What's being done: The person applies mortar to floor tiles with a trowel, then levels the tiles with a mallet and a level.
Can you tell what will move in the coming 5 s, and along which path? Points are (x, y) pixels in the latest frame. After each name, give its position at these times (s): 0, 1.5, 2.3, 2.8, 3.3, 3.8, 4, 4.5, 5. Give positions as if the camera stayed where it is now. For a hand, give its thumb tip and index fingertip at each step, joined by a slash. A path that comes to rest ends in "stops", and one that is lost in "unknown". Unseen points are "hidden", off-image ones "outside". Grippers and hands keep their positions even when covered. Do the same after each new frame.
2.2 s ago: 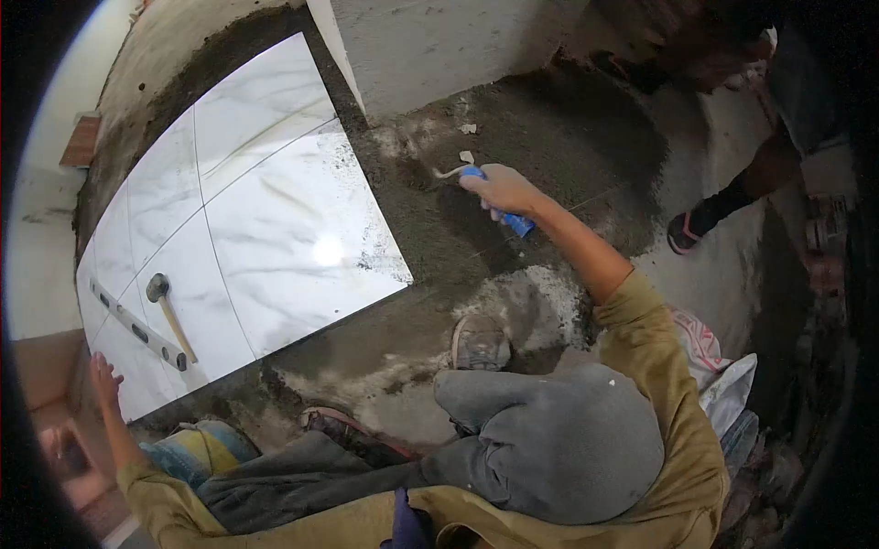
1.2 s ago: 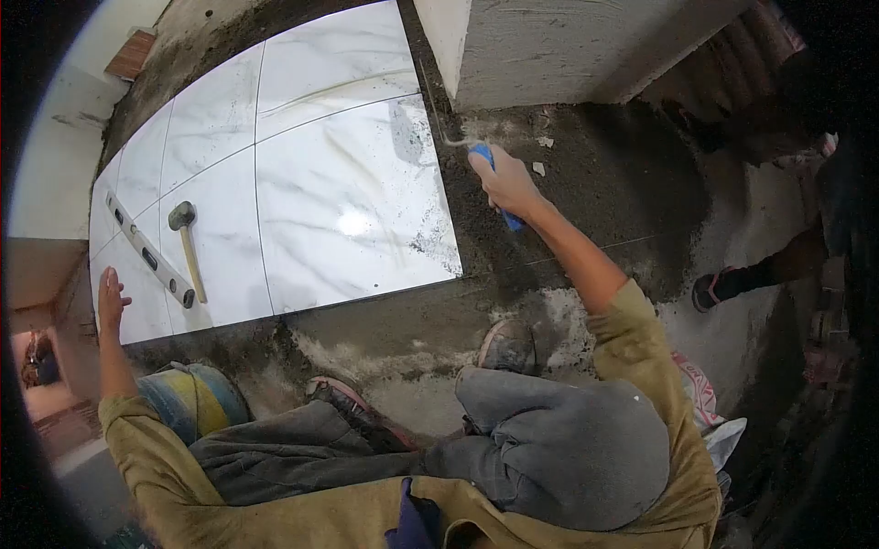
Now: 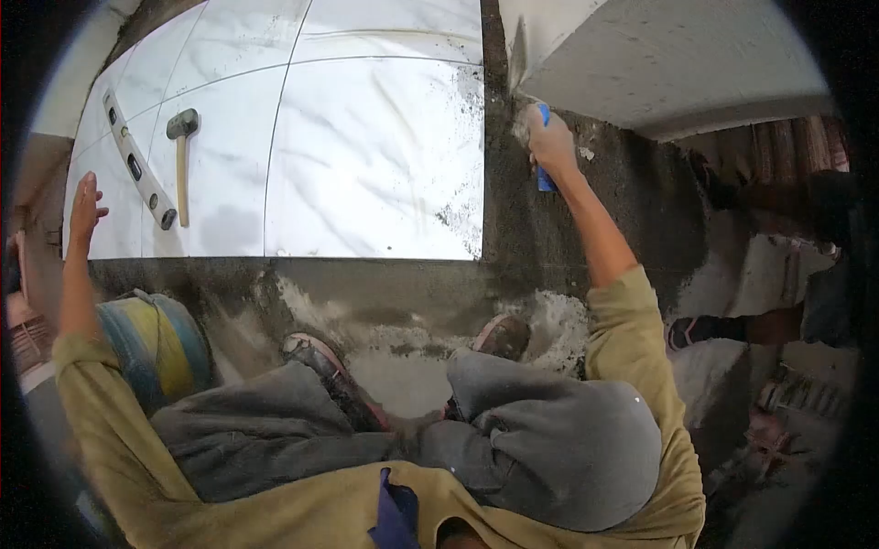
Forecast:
blue-handled trowel: (530, 100) (524, 110) (355, 120) (485, 113) (524, 212) (447, 313) (451, 311) (481, 304) (474, 308)
small white tile chip: (586, 152) (586, 152) (586, 152) (586, 152) (586, 152) (586, 152) (586, 152) (587, 155) (612, 207)
small white tile chip: (575, 176) (575, 176) (575, 176) (575, 176) (575, 176) (575, 176) (575, 176) (575, 176) (604, 216)
left hand: (91, 174)/(92, 174) (86, 177)/(88, 179) (115, 113)/(121, 109) (107, 134)/(110, 132) (87, 177)/(87, 168) (457, 130)/(461, 127) (587, 158)/(590, 151) (586, 158)/(596, 143) (615, 221)/(617, 212)
right hand: (531, 110)/(530, 136) (523, 118)/(544, 130) (356, 133)/(363, 151) (481, 121)/(471, 135) (529, 234)/(526, 238) (474, 347)/(478, 323) (475, 351)/(478, 324) (506, 348)/(500, 327) (496, 344)/(493, 323)

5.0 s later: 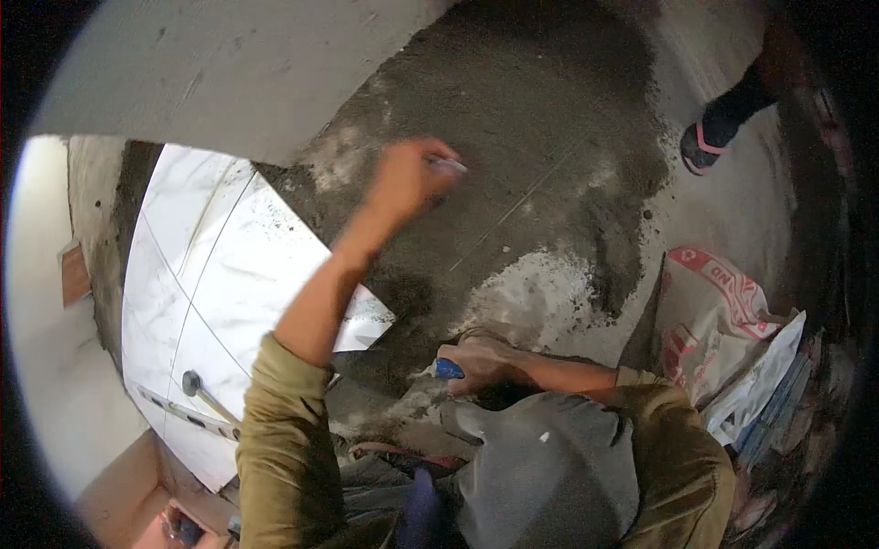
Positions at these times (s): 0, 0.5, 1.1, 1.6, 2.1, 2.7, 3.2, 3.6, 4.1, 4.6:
blue-handled trowel: (412, 372) (412, 363) (461, 243) (411, 141) (435, 129) (419, 184) (362, 228) (389, 232) (360, 211) (445, 116)
left hand: (454, 173)/(451, 157) (402, 162)/(410, 147) (260, 296)/(258, 267) (216, 484)/(214, 480) (214, 488)/(210, 478) (204, 492)/(196, 485) (211, 499)/(204, 492) stops
right hand: (453, 387)/(447, 362) (446, 378)/(445, 359) (481, 276)/(493, 253) (415, 156)/(435, 161) (439, 147)/(442, 139) (421, 197)/(430, 198) (380, 249)/(397, 235) (426, 232)/(424, 208) (394, 207)/(394, 182) (452, 129)/(466, 131)

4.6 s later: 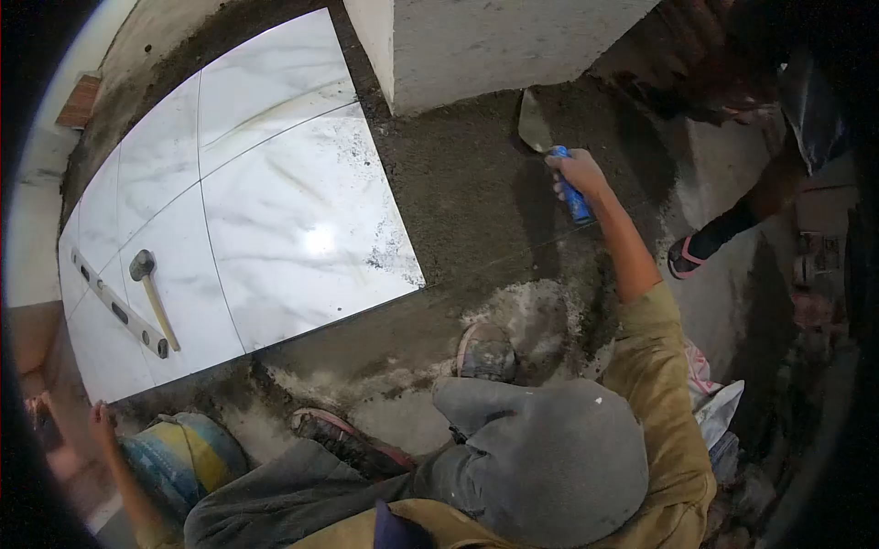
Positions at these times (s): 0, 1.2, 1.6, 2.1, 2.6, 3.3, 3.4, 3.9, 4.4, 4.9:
blue-handled trowel: (548, 150) (429, 170) (569, 131) (585, 133) (611, 134) (583, 213) (550, 233) (526, 209) (574, 155) (582, 130)
left hand: (100, 400)/(99, 394) (103, 400)/(107, 400) (111, 369)/(108, 367) (99, 271)/(97, 254) (90, 359)/(83, 343) (94, 369)/(89, 354) (98, 364)/(93, 351) (100, 354)/(92, 338) (99, 371)/(88, 350) (101, 378)/(91, 367)
right hand: (550, 160)/(554, 168) (454, 189)/(460, 183) (586, 154)/(589, 147) (604, 158)/(605, 147) (616, 154)/(625, 152) (594, 223)/(592, 231) (568, 239)/(568, 247) (546, 236)/(553, 232) (586, 180)/(590, 178) (595, 156)/(595, 156)

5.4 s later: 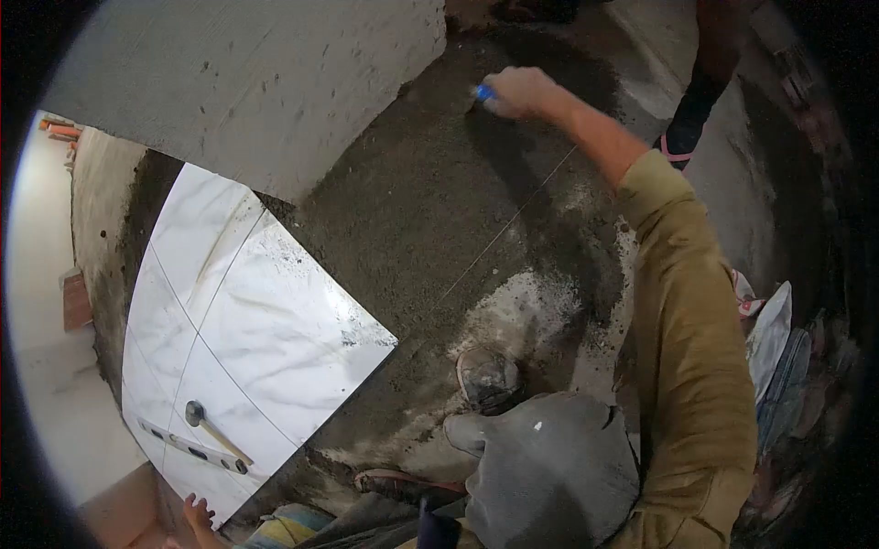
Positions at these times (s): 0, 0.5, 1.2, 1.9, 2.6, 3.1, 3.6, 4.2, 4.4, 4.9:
blue-handled trowel: (470, 91) (515, 62) (483, 98) (552, 87) (537, 81) (593, 138) (516, 190) (541, 118) (558, 113) (589, 129)
left hand: (199, 497)/(189, 490) (193, 495)/(181, 486) (190, 496)/(178, 485) (191, 506)/(179, 492) (189, 495)/(177, 480) (188, 491)/(176, 480) (179, 479)/(166, 465) (176, 483)/(161, 470) (167, 476)/(152, 461) (181, 488)/(166, 476)
right hand: (493, 101)/(498, 91) (536, 76)/(542, 70) (513, 110)/(516, 102) (562, 101)/(569, 90) (551, 90)/(562, 82) (598, 141)/(606, 155) (534, 202)/(543, 192) (559, 135)/(572, 126) (575, 128)/(587, 119) (600, 140)/(615, 144)

